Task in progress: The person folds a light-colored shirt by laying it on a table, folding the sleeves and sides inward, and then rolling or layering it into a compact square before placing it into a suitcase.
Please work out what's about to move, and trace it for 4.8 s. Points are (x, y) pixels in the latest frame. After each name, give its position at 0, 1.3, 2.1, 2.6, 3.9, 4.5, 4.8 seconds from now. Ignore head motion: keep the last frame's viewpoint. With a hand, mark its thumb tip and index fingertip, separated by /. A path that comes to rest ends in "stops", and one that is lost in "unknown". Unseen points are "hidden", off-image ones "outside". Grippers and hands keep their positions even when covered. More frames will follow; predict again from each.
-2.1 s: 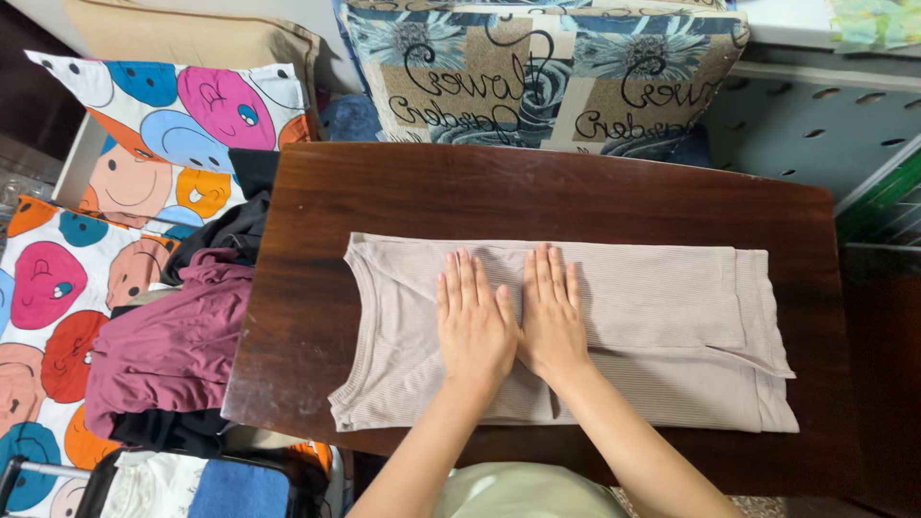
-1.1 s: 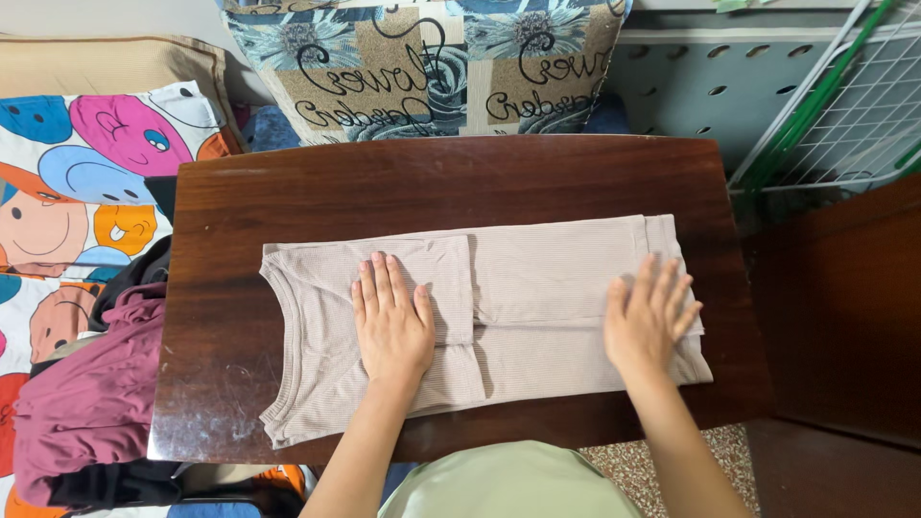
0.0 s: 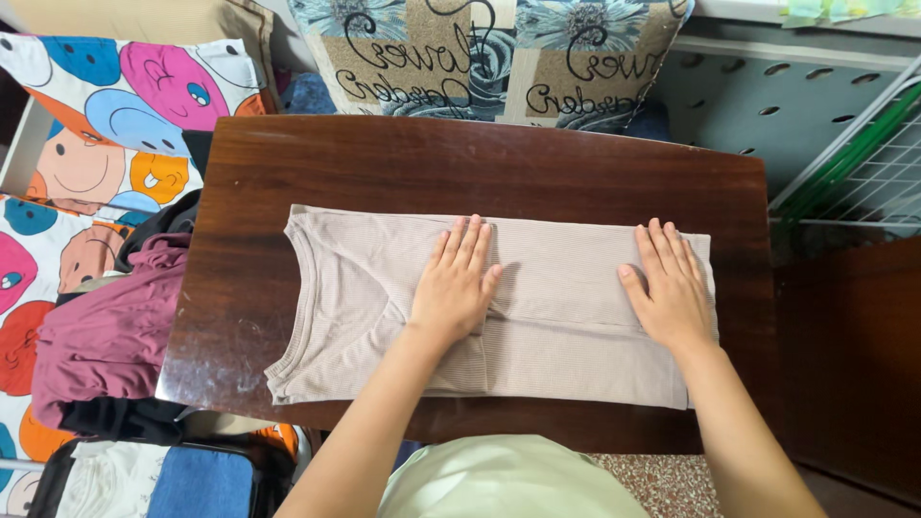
left hand: (500, 267)/(482, 223) (444, 310)/(410, 266) (311, 327)/(264, 300) (479, 279)/(455, 237) (366, 207)/(324, 184) (336, 199)/(297, 179) (448, 224)/(426, 183)
right hand: (623, 268)/(641, 226) (617, 306)/(667, 277) (685, 339)/(726, 325) (663, 314)/(723, 318) (451, 252)/(472, 211) (449, 252)/(471, 211) (471, 246)/(488, 206)

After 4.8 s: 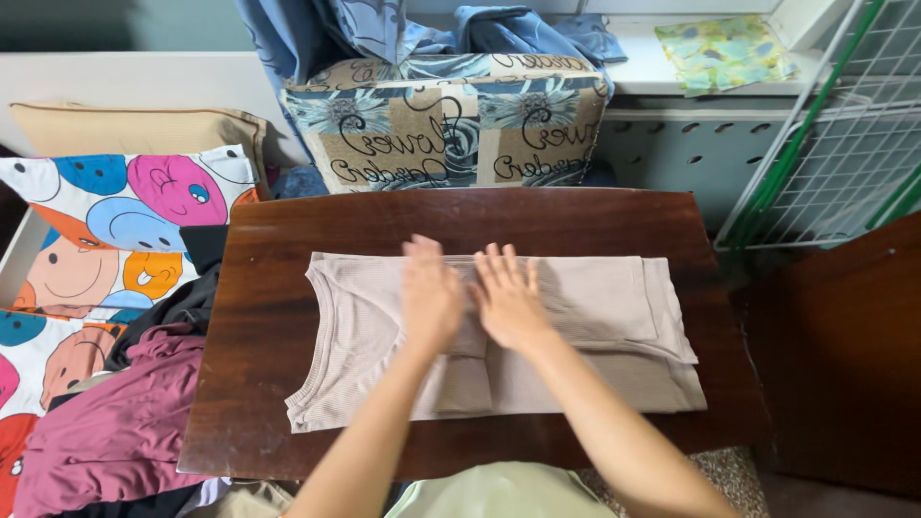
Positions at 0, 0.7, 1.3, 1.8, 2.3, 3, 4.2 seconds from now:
left hand: (451, 270)/(428, 237) (490, 295)/(468, 261) stops
right hand: (472, 287)/(482, 253) (630, 285)/(654, 257) (504, 330)/(516, 291) (645, 325)/(692, 323) (638, 322)/(677, 323) (671, 346)/(694, 334) (691, 373)/(673, 356)

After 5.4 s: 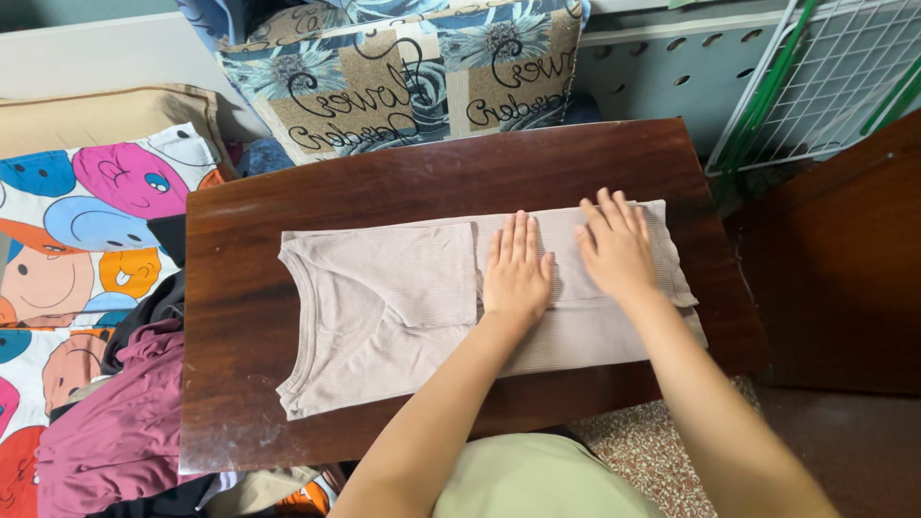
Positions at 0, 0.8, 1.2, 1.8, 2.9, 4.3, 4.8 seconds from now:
pale pink ribbed shirt: (489, 302) (489, 302) (482, 301) (480, 304) (450, 310) (464, 312) (468, 312)
right hand: (581, 231)/(589, 205) (676, 272)/(709, 276) (638, 282)/(683, 283) (636, 285)/(661, 280) (575, 316)/(591, 297) (582, 258)/(594, 221) (591, 244)/(588, 213)

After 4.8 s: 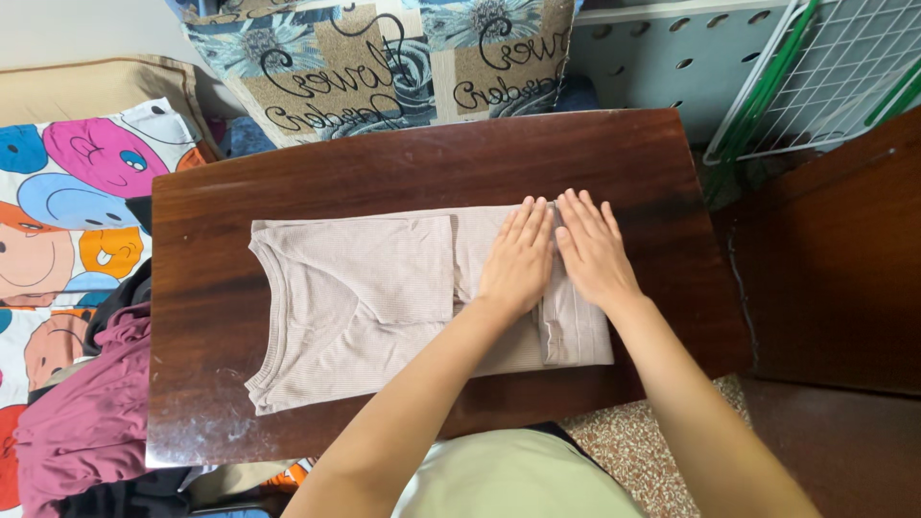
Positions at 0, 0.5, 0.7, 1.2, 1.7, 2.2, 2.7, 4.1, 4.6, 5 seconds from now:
pale pink ribbed shirt: (435, 298) (437, 300) (439, 295) (435, 296) (436, 295) (434, 302) (397, 304) (353, 298) (354, 295) (419, 323)
left hand: (549, 246)/(547, 208) (549, 248)/(540, 209) (556, 272)/(544, 234) (577, 318)/(560, 264) (568, 319)/(554, 270) (564, 297)/(565, 278) (513, 267)/(516, 280) (285, 294)/(296, 275) (292, 287)/(297, 272) (384, 268)/(390, 250)
right hand: (562, 231)/(562, 198) (572, 246)/(578, 209) (563, 294)/(579, 260) (593, 289)/(602, 252) (592, 288)/(601, 285) (570, 290)/(581, 276) (499, 321)/(515, 288) (378, 305)/(384, 258) (366, 314)/(382, 265) (424, 285)/(433, 265)

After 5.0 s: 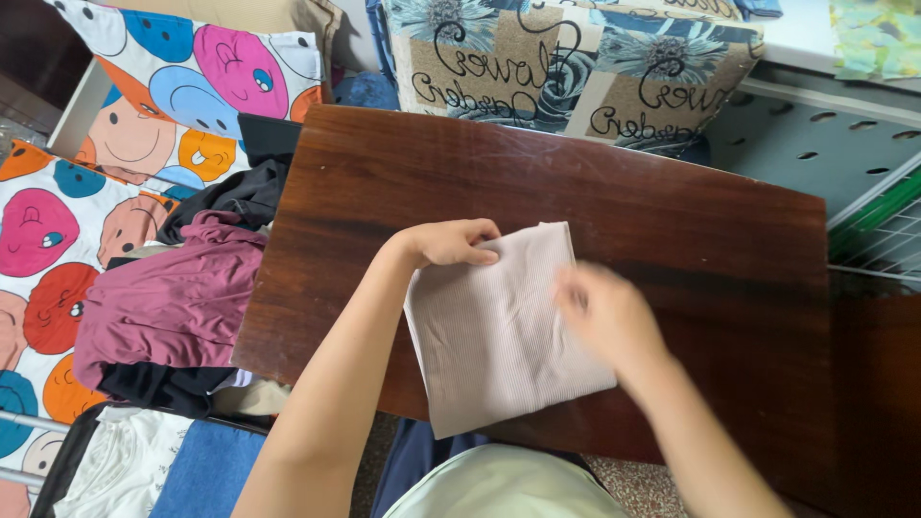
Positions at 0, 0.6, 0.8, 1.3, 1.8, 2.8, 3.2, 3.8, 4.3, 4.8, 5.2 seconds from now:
pale pink ribbed shirt: (507, 325) (513, 323) (513, 320) (512, 324) (511, 317) (507, 299) stops
left hand: (496, 261)/(501, 244) (442, 277)/(432, 254) (440, 287)/(424, 268) (423, 262)/(405, 264) (420, 250)/(403, 255) (416, 304)/(420, 311) (418, 308)/(415, 317) (412, 314)/(430, 319) (427, 313)/(435, 321) (417, 302)/(421, 309) (420, 282)/(430, 292)
right hand: (548, 296)/(555, 277) (545, 258)/(554, 241) (553, 279)/(558, 253) (552, 236)/(570, 227) (549, 224)/(570, 228) (589, 273)/(576, 283) (592, 285)/(590, 289) (595, 290)/(579, 297) (591, 293)/(576, 295) (596, 272)/(584, 280) (592, 262)/(581, 265)

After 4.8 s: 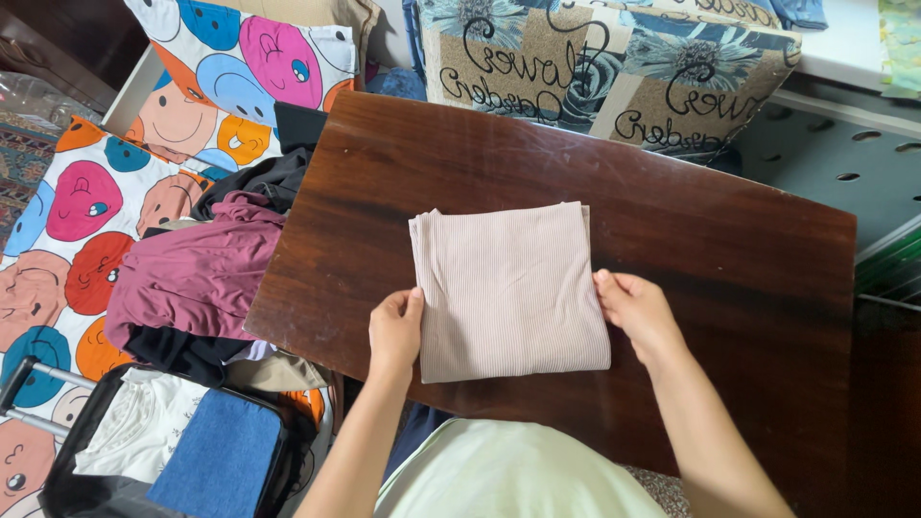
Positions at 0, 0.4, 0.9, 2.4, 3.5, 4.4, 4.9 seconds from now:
left hand: (418, 292)/(422, 299) (422, 272)/(432, 283) (424, 268)/(431, 282) (418, 235)/(423, 243) (419, 236)/(422, 240) (423, 234)/(421, 220) (423, 231)/(422, 221)
right hand: (599, 273)/(587, 281) (595, 262)/(585, 265) (594, 255)/(587, 262) (590, 228)/(581, 232) (600, 223)/(589, 227) (582, 226)/(586, 209) (587, 227)/(585, 215)

